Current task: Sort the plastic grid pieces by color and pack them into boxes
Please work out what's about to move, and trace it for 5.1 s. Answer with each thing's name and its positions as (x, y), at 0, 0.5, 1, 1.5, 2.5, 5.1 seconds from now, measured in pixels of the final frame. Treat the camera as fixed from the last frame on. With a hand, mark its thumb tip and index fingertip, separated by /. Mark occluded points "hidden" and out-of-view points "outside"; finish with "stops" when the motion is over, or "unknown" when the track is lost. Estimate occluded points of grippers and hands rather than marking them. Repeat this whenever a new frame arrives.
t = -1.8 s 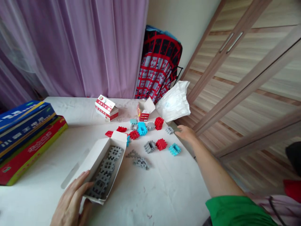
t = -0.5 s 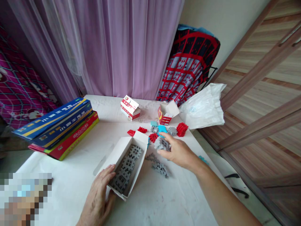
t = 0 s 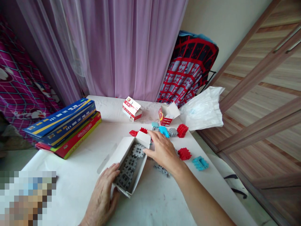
gray grid cube: (151, 146) (139, 152) (138, 151) stops
right hand: (145, 149)/(146, 133) (146, 158)/(145, 162) (143, 149)/(143, 150) (181, 141)/(180, 138) (169, 157)/(171, 150) (175, 162)/(165, 153)

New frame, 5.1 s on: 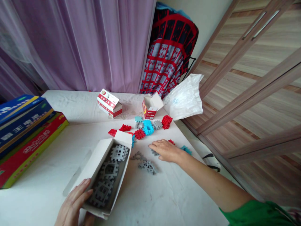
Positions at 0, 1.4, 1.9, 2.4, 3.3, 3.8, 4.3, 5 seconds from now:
gray open grid cube: (155, 151) (108, 179) stops
gray grid block: (158, 125) (158, 125) (158, 125) (156, 124) (115, 159) stops
gray grid cube: (139, 125) (139, 125) (139, 125) (139, 125) (139, 125) (139, 125) (139, 125) (128, 148)
right hand: (161, 157)/(151, 149) (166, 136)/(163, 133) (161, 128)/(153, 121) (157, 131)/(154, 123) (143, 122)/(141, 121) (139, 128)/(139, 123) (138, 129)/(139, 124) (125, 153)/(123, 143)

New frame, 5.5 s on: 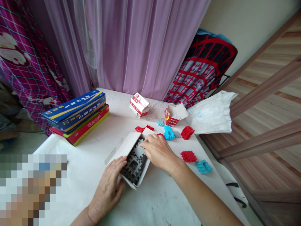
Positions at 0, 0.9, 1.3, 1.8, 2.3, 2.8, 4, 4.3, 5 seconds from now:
gray grid block: (139, 151) (139, 151) (139, 153) (145, 145) stops
gray square grid piece: (177, 134) (177, 134) (177, 134) (177, 134) (177, 134) (177, 134) (177, 135) (170, 139) (141, 152)
right hand: (144, 151)/(142, 149) (146, 150)/(142, 152) (148, 152)/(141, 152) (151, 147)/(147, 148) (169, 170)/(165, 159) (168, 172)/(163, 158) (179, 140)/(176, 130) unknown

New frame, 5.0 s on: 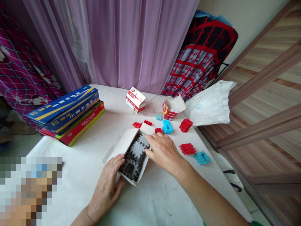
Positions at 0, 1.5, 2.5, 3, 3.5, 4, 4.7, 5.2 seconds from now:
small flat gray grid piece: hidden (155, 149) (131, 166) (131, 166) (131, 166) (131, 166) hidden hidden
flat gray grid pieces: (165, 161) (165, 161) (165, 161) (165, 161) (163, 159) (147, 148) (141, 147) (136, 155)
right hand: (145, 150)/(146, 144) (158, 152)/(157, 148) (136, 163)/(133, 159) (169, 165)/(163, 154) (168, 165)/(162, 160) (156, 151)/(147, 147) (149, 142)/(144, 142) (141, 149)/(137, 150)

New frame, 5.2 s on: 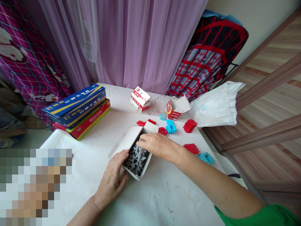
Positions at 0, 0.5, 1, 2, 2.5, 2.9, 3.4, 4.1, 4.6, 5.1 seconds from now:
flat gray grid pieces: (140, 151) (136, 157) stops
left hand: (123, 170)/(128, 155) (123, 170)/(127, 154) (123, 170)/(127, 154) (122, 170)/(129, 156) (123, 170)/(129, 156) (122, 170)/(128, 156) (101, 176)/(100, 164) (115, 199)/(117, 174) (132, 182)/(132, 165) (110, 171)/(111, 159)
right hand: (145, 145)/(141, 146) (142, 158)/(136, 153) (144, 163)/(143, 161) (153, 141)/(149, 142) (151, 142)/(148, 142) (161, 139)/(157, 138) (160, 124)/(155, 125) (160, 128)/(154, 128) (155, 135)/(151, 137) (156, 154)/(150, 153)

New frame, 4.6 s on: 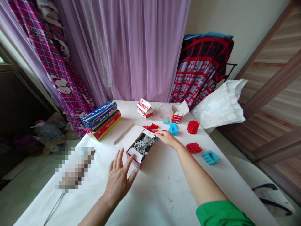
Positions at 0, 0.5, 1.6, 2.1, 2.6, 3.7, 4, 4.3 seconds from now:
red carton with white interior: (141, 146) (137, 152) (135, 152) stops
left hand: (134, 168)/(134, 155) (119, 159)/(120, 152) (114, 152)/(117, 149) (117, 126)/(119, 131) (117, 124)/(119, 128) (116, 158)/(119, 156) (118, 163)/(121, 160) (119, 163)/(121, 153)
right hand: (155, 134)/(152, 136) (154, 149)/(151, 149) (157, 149)/(149, 147) (148, 126)/(147, 128) (146, 122)/(145, 124) (154, 146)/(150, 146) (154, 154)/(150, 153) (152, 154)/(147, 145)

